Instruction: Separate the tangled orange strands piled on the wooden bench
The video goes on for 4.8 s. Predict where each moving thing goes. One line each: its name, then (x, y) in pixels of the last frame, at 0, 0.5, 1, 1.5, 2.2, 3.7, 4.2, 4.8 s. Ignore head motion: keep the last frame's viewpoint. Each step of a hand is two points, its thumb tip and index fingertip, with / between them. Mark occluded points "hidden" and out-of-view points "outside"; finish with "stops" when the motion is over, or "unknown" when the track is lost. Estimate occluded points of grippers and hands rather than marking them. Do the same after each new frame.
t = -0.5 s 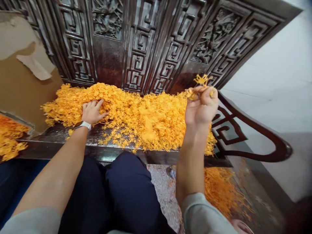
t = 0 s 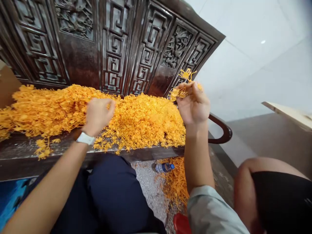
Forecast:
small orange flower cluster: (185, 83) (141, 92) (146, 113) (163, 126) hidden hidden hidden hidden
branched orange strand: hidden (133, 109) (133, 101) (125, 94) (130, 111) (140, 116) (117, 116) (127, 115)
left hand: (115, 104)/(113, 106) (138, 109)/(135, 118) (134, 106)/(130, 115) (128, 99)/(127, 106) (133, 112)/(133, 118) (137, 121)/(128, 124) (121, 114)/(117, 121) (128, 114)/(127, 118)
right hand: (194, 85)/(188, 87) (135, 105)/(142, 94) (135, 118)/(141, 114) (158, 136)/(147, 133) (138, 101)/(134, 108) (137, 97)/(144, 106) (155, 83)/(159, 94) (125, 96)/(132, 109)

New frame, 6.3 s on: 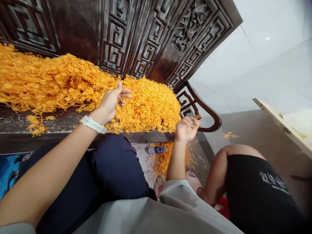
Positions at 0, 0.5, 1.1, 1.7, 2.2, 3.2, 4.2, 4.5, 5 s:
branched orange strand: (122, 101) (139, 104) (146, 114) (130, 107) (142, 114) (137, 119) (129, 111) (127, 115) (108, 85)
left hand: (121, 78)/(131, 93) (139, 93)/(143, 99) (148, 113)/(145, 116) (135, 90)/(135, 94) (152, 106)/(139, 115) (146, 111)/(133, 117) (136, 94)/(135, 94) (137, 104)/(133, 104) (109, 74)/(113, 77)
right hand: (167, 106)/(163, 108) (143, 108)/(145, 106) (153, 103)/(152, 108) (164, 96)/(162, 97) (149, 104)/(145, 108) (153, 106)/(149, 103) (145, 99)/(139, 101) (132, 109)/(134, 117) (174, 116)/(162, 123)

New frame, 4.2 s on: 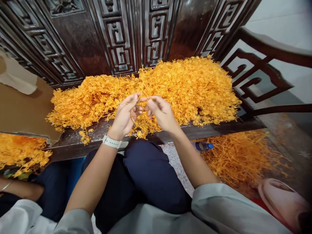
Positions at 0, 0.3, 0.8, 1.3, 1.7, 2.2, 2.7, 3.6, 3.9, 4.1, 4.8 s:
branched orange strand: (138, 117) (137, 122) (109, 99) (127, 106) (148, 125) (135, 81) (155, 103) (157, 128) (148, 122) (145, 122) (133, 126)
left hand: (140, 96)/(142, 96) (147, 106)/(143, 108) (108, 88)/(109, 91) (127, 90)/(126, 101) (155, 125)/(137, 129) (138, 100)/(135, 113) (160, 110)/(153, 123) (160, 118)/(146, 124) (153, 117)/(137, 122) (154, 122)/(139, 127) (139, 116)/(129, 131)
right hand: (152, 99)/(149, 102) (141, 115)/(147, 122) (197, 117)/(179, 127) (142, 112)/(144, 110) (171, 100)/(170, 102) (202, 57)/(201, 61) (166, 80)/(157, 90) (219, 51)/(206, 78) (198, 54)/(196, 66) (150, 105)/(160, 112) (210, 27)/(197, 47)

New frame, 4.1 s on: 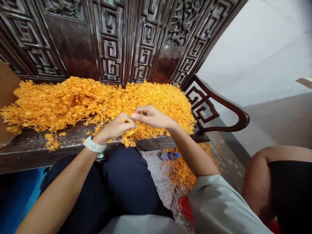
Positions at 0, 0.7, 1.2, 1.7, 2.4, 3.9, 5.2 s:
branched orange strand: (130, 127) (120, 128) (128, 107) hidden hidden hidden hidden
branched orange strand: hidden hidden hidden hidden (110, 98) (119, 112) (89, 87)
left hand: (138, 128)/(124, 131) (126, 120)/(115, 132) (135, 111)/(129, 120) (125, 113)/(123, 117) (120, 108)/(117, 112) (123, 109)/(124, 112) (103, 95)/(102, 94)
right hand: (137, 112)/(143, 120) (179, 69)/(171, 78) (135, 113)/(134, 115) unknown

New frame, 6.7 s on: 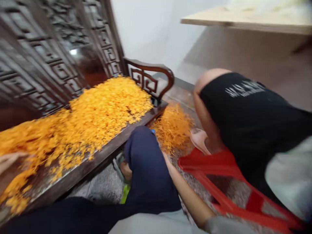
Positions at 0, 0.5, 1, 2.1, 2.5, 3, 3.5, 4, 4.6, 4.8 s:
long bunch of orange strands: hidden hidden hidden hidden hidden hidden hidden (70, 142) (64, 127) (65, 123)

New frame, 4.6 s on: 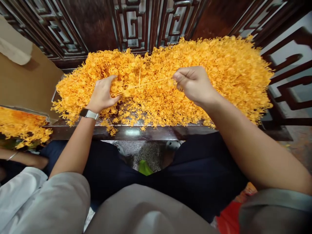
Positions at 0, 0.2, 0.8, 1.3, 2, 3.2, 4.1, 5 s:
long bunch of orange strands: (154, 82) (156, 77) (154, 76) (140, 91) (131, 82) (146, 47) (293, 39) (261, 37)
tangled heap of orange strands: (93, 84) (93, 84) (93, 84) (93, 84) (93, 84) (95, 87) (84, 82) (103, 83)
left hand: (123, 97)/(117, 77) (121, 98)/(112, 73) (122, 99)/(114, 73) (126, 98)/(125, 92) (123, 82)/(124, 76) (135, 86)/(134, 81) (114, 75)/(102, 62) (123, 65)/(122, 73)
right hand: (172, 71)/(185, 84) (178, 62)/(190, 77) (166, 63)/(178, 71) (144, 78)/(152, 87) (132, 88)/(137, 95) (154, 71)/(150, 43) (291, 8)/(281, 11) (248, 15)/(237, 18)

